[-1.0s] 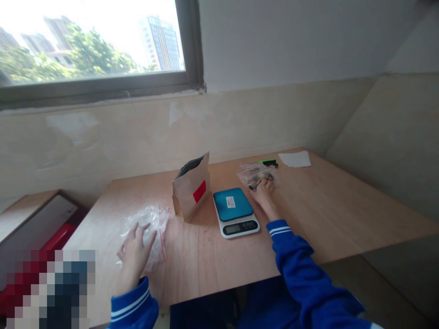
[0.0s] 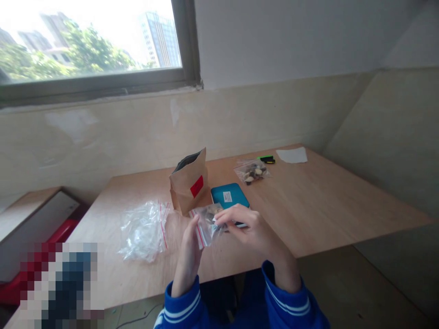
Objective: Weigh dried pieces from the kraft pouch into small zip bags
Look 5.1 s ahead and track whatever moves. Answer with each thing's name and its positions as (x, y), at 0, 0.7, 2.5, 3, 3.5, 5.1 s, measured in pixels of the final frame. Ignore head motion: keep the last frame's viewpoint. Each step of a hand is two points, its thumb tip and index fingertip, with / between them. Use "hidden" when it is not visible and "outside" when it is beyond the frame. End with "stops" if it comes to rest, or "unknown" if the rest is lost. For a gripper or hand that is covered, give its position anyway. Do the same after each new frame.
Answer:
clear zip bag with red seal: (209, 224) (197, 236) (200, 217) (195, 217) (193, 219) (184, 216)
tan dried pieces: hidden hidden (213, 232) (209, 232) (207, 224) (191, 149)
left hand: (198, 213)/(208, 216) (200, 223)/(197, 244) (198, 222)/(199, 217) (186, 222)/(180, 213) (185, 220)/(189, 213) (176, 220)/(184, 215)
right hand: (227, 221)/(216, 226) (200, 248)/(206, 238) (222, 214)/(218, 213) (204, 243)/(197, 229) (209, 231)/(203, 219) (191, 146)/(191, 146)

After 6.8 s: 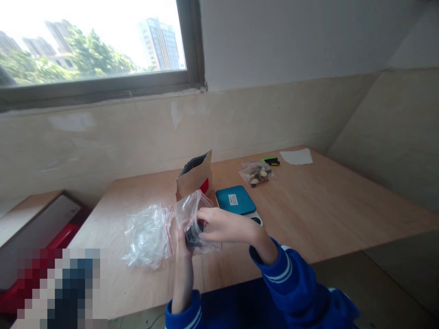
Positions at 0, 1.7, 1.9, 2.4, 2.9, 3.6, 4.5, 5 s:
clear zip bag with red seal: (195, 221) (197, 222) (195, 223) (195, 224) (190, 220) (182, 223) (154, 216) (164, 219)
dark dried pieces: (193, 234) (196, 239) (199, 230) (214, 184) (196, 164) (196, 165) hidden hidden
left hand: (182, 224)/(190, 219) (181, 226)/(191, 221) (180, 224)/(192, 220) (177, 227)/(187, 223) (171, 228)/(183, 225) (163, 231)/(175, 229) (129, 220)/(126, 226) (160, 229)/(157, 219)
right hand: (201, 233)/(196, 233) (202, 255)/(190, 244) (204, 239)/(194, 229) (212, 194)/(211, 178) (197, 168)/(195, 161) (200, 168)/(201, 171) (228, 170)/(212, 165) (248, 183)/(252, 172)

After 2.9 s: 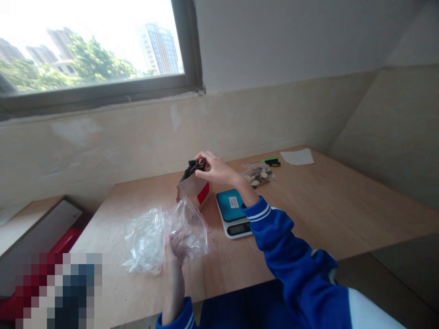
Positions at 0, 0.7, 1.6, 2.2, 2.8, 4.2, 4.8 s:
clear zip bag with red seal: (187, 228) (179, 234) (145, 229) (155, 233) (156, 239) stops
labelled clear zip bag: (257, 175) (257, 175) (257, 175) (255, 175) (258, 173) (210, 237) (209, 237)
left hand: (171, 233)/(184, 229) (163, 236)/(175, 233) (129, 225)/(126, 231) (161, 233)/(158, 224) (161, 230)/(151, 221) (216, 244)/(216, 246) (220, 244)/(220, 258)
right hand: (196, 172)/(194, 164) (199, 172)/(201, 174) (228, 173)/(211, 168) (248, 185)/(253, 174) (259, 174)/(258, 175) (219, 252)/(216, 244) (219, 255)/(220, 257)

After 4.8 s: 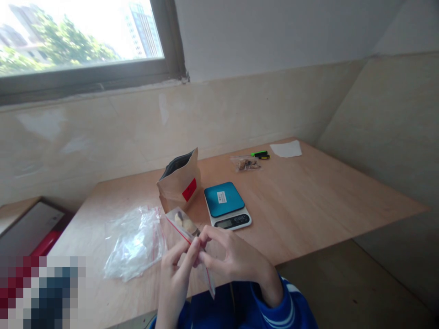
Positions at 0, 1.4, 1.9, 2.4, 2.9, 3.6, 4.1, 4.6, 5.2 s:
labelled clear zip bag: (188, 238) (207, 226) (198, 225) (201, 231) (203, 232) (209, 235) (205, 237) (199, 237) (197, 226)
pale dried slices: (187, 225) (208, 226) (203, 226) (203, 234) (211, 231) (198, 164) (179, 163) hidden hidden
left hand: (201, 244)/(202, 257) (191, 226)/(199, 216) (182, 228)/(185, 221) (182, 229)/(186, 221) (184, 228)/(191, 221) (187, 226)/(194, 220) (183, 232)/(191, 224) (178, 229)/(190, 225) (172, 219)/(188, 212)
right hand: (199, 255)/(201, 258) (223, 211)/(226, 205) (207, 227)/(202, 219) (201, 246)/(193, 231) (212, 243)/(206, 227) (198, 162)/(195, 158) (179, 167)/(173, 168) (187, 175)/(179, 170) (212, 227)/(208, 220)

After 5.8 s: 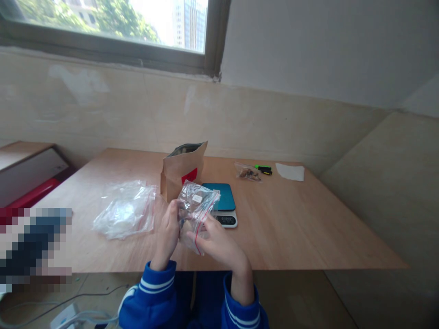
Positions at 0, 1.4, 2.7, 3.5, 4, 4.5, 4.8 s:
labelled clear zip bag: (196, 214) (178, 210) (179, 204) (182, 202) (183, 205) (183, 202) (186, 212)
thin dried slice: (191, 224) (185, 139) hidden hidden hidden hidden hidden
dark brown dried pieces: hidden (183, 206) (187, 201) (200, 138) (193, 152) hidden hidden
left hand: (174, 202)/(185, 203) (164, 204)/(169, 201) (165, 200)/(171, 193) (167, 200)/(175, 193) (167, 201)/(175, 194) (169, 201)/(179, 196) (171, 202)/(179, 198)
right hand: (187, 235)/(184, 215) (190, 143)/(189, 139) (186, 199)/(180, 195) (194, 144)/(198, 127) (187, 152)/(186, 148) (202, 202)/(197, 200) (184, 223)/(181, 222)

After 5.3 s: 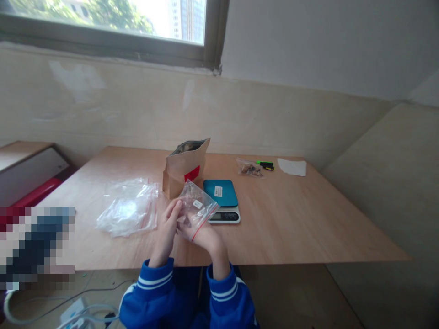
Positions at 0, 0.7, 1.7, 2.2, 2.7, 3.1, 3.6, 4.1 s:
labelled clear zip bag: (195, 209) (185, 208) (132, 208) (129, 205) (128, 203) stops
zip bag of brown dried pieces: (249, 168) (249, 168) (249, 168) (250, 168) (249, 170) (245, 183) (206, 216) (195, 220)
left hand: (182, 202)/(188, 199) (171, 201)/(175, 197) (112, 208)/(107, 205) (122, 206)/(94, 202) unknown
right hand: (175, 224)/(171, 206) (198, 211)/(197, 209) (216, 150)/(209, 146) (240, 174)/(244, 163) (243, 176)/(244, 172) (246, 184)/(245, 183) (222, 222)/(217, 224) (202, 224)/(199, 220)

